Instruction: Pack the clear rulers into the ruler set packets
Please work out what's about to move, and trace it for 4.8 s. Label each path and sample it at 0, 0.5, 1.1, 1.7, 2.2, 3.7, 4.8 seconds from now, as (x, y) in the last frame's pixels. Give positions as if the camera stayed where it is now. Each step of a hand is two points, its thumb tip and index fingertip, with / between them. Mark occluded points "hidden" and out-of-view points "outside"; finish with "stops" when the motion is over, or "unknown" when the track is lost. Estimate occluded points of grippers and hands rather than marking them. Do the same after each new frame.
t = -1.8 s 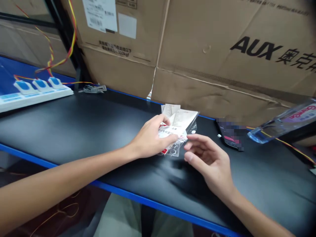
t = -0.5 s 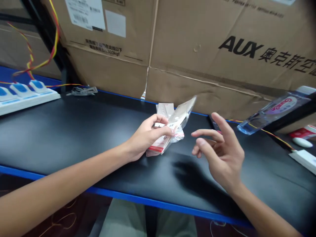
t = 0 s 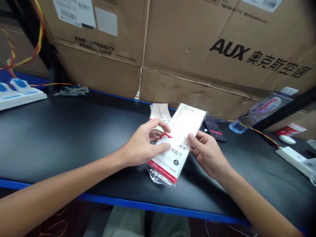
left hand: (172, 147)/(169, 135) (175, 146)/(170, 128) (166, 146)/(167, 131) (169, 162)/(165, 162) (175, 162)/(176, 152) (178, 149)/(176, 149) (171, 155)/(172, 158)
right hand: (186, 135)/(179, 131) (184, 140)/(177, 136) (191, 131)/(189, 130) (206, 130)/(201, 129) (195, 131)/(189, 129) (177, 151)/(175, 145) (169, 157)/(178, 159)

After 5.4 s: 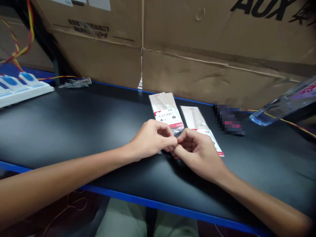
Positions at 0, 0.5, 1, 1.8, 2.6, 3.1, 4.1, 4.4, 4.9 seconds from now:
ruler set packet with red and white label: (199, 127) (199, 127) (199, 127) (199, 127) (199, 127) (199, 127) (199, 127) (199, 127) (207, 133)
small white snap button: hidden hidden (177, 134) (160, 145) hidden hidden hidden hidden hidden
left hand: (175, 144)/(176, 145) (173, 128)/(173, 130) (174, 132)/(175, 131) (174, 130)/(176, 130) (168, 131)/(170, 134) (164, 125)/(163, 128) (164, 126)/(162, 128) (171, 133)/(167, 133) (207, 165)/(203, 161)
right hand: (174, 148)/(178, 148) (174, 135)/(176, 134) (177, 135)/(173, 131) (177, 140)/(174, 138) (173, 144)/(169, 143) (182, 136)/(177, 134) (185, 133)/(180, 133) (200, 126)/(201, 129) (195, 128)/(194, 131)

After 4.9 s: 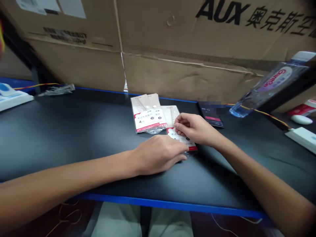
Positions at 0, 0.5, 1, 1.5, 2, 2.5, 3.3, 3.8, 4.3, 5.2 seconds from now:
ruler set packet with red and white label: (178, 128) (183, 128) (181, 128) (176, 114) (169, 116) (167, 116) (165, 118) (164, 118) (166, 122) (166, 123)
left hand: (185, 159)/(183, 156) (188, 154)/(183, 157) (185, 151)/(182, 155) (182, 128)/(179, 131) (181, 127)/(181, 131) (178, 126)/(180, 130) (177, 127)/(178, 131) (176, 131)/(177, 132) (170, 135)/(176, 137) (172, 137)/(174, 137)
right hand: (176, 126)/(176, 128) (178, 121)/(180, 123) (188, 107)/(190, 108) (189, 128)/(185, 127) (182, 131)/(180, 129) (182, 130)/(176, 128) (180, 128)/(176, 129) (180, 129)/(176, 131) (179, 133)/(178, 136) (177, 135)/(174, 137)

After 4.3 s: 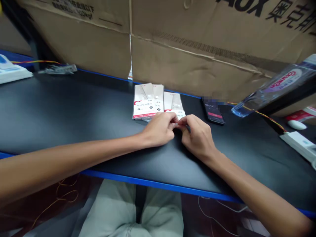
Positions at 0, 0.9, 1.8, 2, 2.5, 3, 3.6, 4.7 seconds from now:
ruler set packet with red and white label: (174, 109) (176, 110) (178, 113) (178, 113) (176, 110) (176, 110) (184, 114) (184, 117)
left hand: (172, 126)/(178, 127) (175, 128)/(176, 128) (166, 124)/(172, 127) (173, 130)/(176, 133) (174, 129)/(175, 132) (178, 127)/(178, 126) (179, 132)/(175, 133) (175, 130)/(181, 129)
right hand: (182, 124)/(180, 127) (179, 126)/(176, 128) (186, 124)/(181, 123) (186, 124)/(183, 123) (185, 126)/(181, 125) (180, 128)/(177, 130) (180, 132)/(181, 135) (197, 127)/(197, 128)

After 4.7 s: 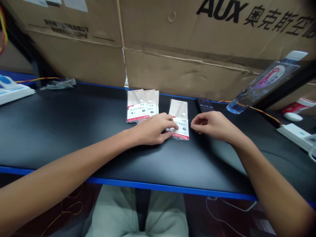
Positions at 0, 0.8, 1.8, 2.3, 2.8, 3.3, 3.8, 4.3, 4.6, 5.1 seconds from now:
ruler set packet with red and white label: (179, 119) (178, 120) (178, 120) (176, 116) (175, 116) (173, 116) (170, 115) (173, 116) (173, 116) (178, 118)
left hand: (172, 132)/(178, 131) (186, 140)/(184, 143) (181, 138)/(182, 141) (180, 130)/(179, 124) (179, 131)/(180, 126) (175, 131)/(178, 127) (172, 135)/(176, 134) (171, 135)/(175, 136) (171, 136)/(177, 132) (171, 138)/(177, 134)
right hand: (194, 127)/(194, 129) (192, 131)/(189, 131) (194, 127)/(194, 125) (186, 133)/(186, 128) (182, 135)/(180, 133) (179, 133)/(176, 135) (178, 135)/(178, 136) (178, 136)/(177, 136) stops

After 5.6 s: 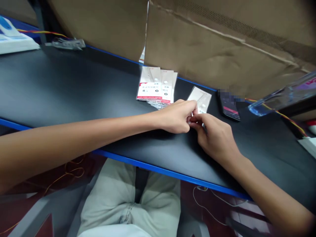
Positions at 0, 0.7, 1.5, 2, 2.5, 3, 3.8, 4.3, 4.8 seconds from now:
ruler set packet with red and white label: (198, 103) (198, 102) (199, 99) (196, 105) (192, 106) (176, 115) (174, 104) (174, 93) (174, 98)
left hand: (185, 126)/(196, 120) (187, 118)/(199, 116) (192, 110)/(190, 113) (211, 118)/(210, 121) (205, 81)/(194, 92) (188, 109)/(190, 103) (182, 97)/(183, 90) (183, 88)/(183, 80) (180, 91)/(182, 78)
right hand: (194, 124)/(190, 122) (196, 124)/(198, 117) (207, 113)/(211, 109) (197, 108)/(198, 102) (204, 102)/(199, 95) (189, 114)/(195, 116) (196, 100)/(198, 99) stops

